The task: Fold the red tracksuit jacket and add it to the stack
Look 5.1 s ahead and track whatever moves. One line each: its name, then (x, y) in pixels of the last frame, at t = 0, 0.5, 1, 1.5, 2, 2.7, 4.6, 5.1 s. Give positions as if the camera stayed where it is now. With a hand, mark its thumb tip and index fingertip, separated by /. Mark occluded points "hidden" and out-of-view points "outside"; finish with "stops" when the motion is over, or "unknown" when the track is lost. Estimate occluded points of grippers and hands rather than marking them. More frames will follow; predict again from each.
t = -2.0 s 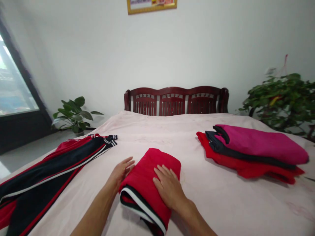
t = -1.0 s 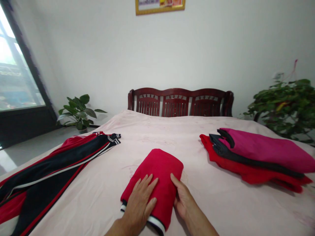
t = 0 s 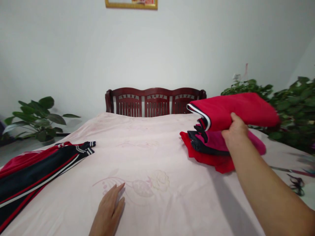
folded red garment with black-and-white trim: (231, 111) (230, 135) (226, 136) stops
red, navy and white tracksuit jacket: (31, 178) (31, 178) (31, 178) (31, 178) (31, 178) outside hidden outside
left hand: (122, 200)/(123, 186) (123, 200)/(125, 187) (119, 201)/(121, 184) (120, 204)/(126, 193) (120, 206)/(126, 196) outside unknown
right hand: (227, 117)/(227, 115) (222, 140)/(225, 138) (152, 192)/(150, 187) (158, 192)/(157, 195) (160, 188)/(158, 191) (161, 187)/(159, 187) (151, 179)/(148, 179) (121, 182)/(123, 171)

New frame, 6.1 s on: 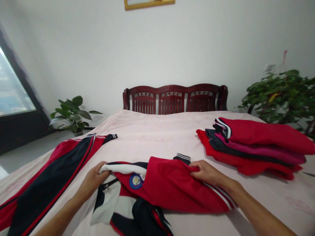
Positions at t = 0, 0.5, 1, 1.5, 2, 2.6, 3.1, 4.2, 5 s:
red, navy and white tracksuit jacket: (157, 190) (157, 188) (160, 195) (157, 158) (157, 159) (162, 166) (161, 159) (163, 175) (166, 175)

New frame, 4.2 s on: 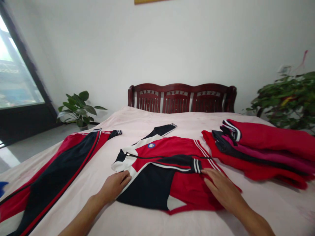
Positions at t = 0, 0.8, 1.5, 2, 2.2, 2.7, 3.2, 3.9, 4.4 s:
red, navy and white tracksuit jacket: (168, 174) (171, 174) (170, 174) (171, 175) (170, 173) (171, 173) (170, 163) stops
left hand: (131, 175)/(128, 182) (130, 175)/(135, 166) (128, 175)/(132, 169) (126, 177)/(130, 177) (132, 185)/(134, 176) (131, 186)/(132, 185) (128, 165)/(130, 163) (124, 172)/(128, 171) (121, 175)/(125, 175)
right hand: (209, 180)/(203, 175) (205, 180)/(203, 171) (206, 179)/(202, 169) (195, 168)/(191, 165) (198, 163)/(195, 160) (223, 209)/(210, 196) (207, 168)/(204, 167) (226, 147)/(223, 143) (230, 179)/(224, 175)

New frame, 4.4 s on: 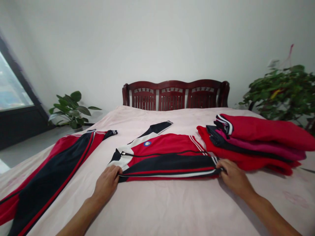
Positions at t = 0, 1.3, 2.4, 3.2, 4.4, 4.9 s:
red, navy and white tracksuit jacket: (166, 159) (166, 171) (164, 169) (162, 168) (164, 172) (164, 173)
left hand: (117, 175)/(121, 175) (158, 165)/(159, 157) (148, 158)/(150, 155) (138, 144)/(137, 144) (145, 145)/(150, 139) (154, 140)/(149, 143)
right hand: (223, 171)/(217, 167) (169, 160)/(169, 151) (184, 155)/(184, 151) (176, 142)/(178, 139) (172, 156)/(169, 152) (172, 161)/(167, 160)

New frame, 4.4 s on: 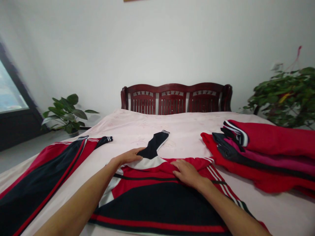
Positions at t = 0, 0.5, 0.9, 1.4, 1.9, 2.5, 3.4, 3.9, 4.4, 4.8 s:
red, navy and white tracksuit jacket: (165, 193) (164, 195) (166, 194) (164, 195) (165, 197) (166, 197) (167, 196) (167, 195) (169, 196) (169, 199)
left hand: (143, 158)/(148, 149) (152, 151)/(147, 154) (155, 154)/(156, 156) (162, 186)/(167, 188) (130, 171)/(134, 166) (135, 169)/(133, 168) (154, 182)/(159, 172) (147, 191)/(157, 187) (142, 199)/(142, 191) (141, 227)/(145, 226)
right hand: (175, 171)/(171, 165) (174, 177)/(168, 175) (171, 173)/(168, 173) (160, 150)/(160, 152) (181, 168)/(180, 165) (175, 156)/(176, 156) (200, 158)/(202, 158) (212, 164)/(214, 166) (209, 175)/(207, 170) (189, 196)/(192, 203)

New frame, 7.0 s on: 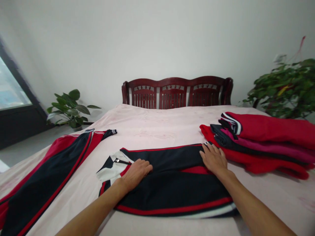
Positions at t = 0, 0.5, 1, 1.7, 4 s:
red, navy and white tracksuit jacket: (166, 178) (166, 178) (165, 179) (167, 177) (155, 181)
left hand: (151, 172)/(150, 174) (157, 172)/(157, 169) (158, 173)/(156, 177) (142, 162)/(143, 157) (163, 165)/(166, 157)
right hand: (202, 151)/(202, 146) (203, 153)/(202, 148) (217, 182)/(217, 180) (214, 158)/(205, 153) (171, 156)/(165, 156)

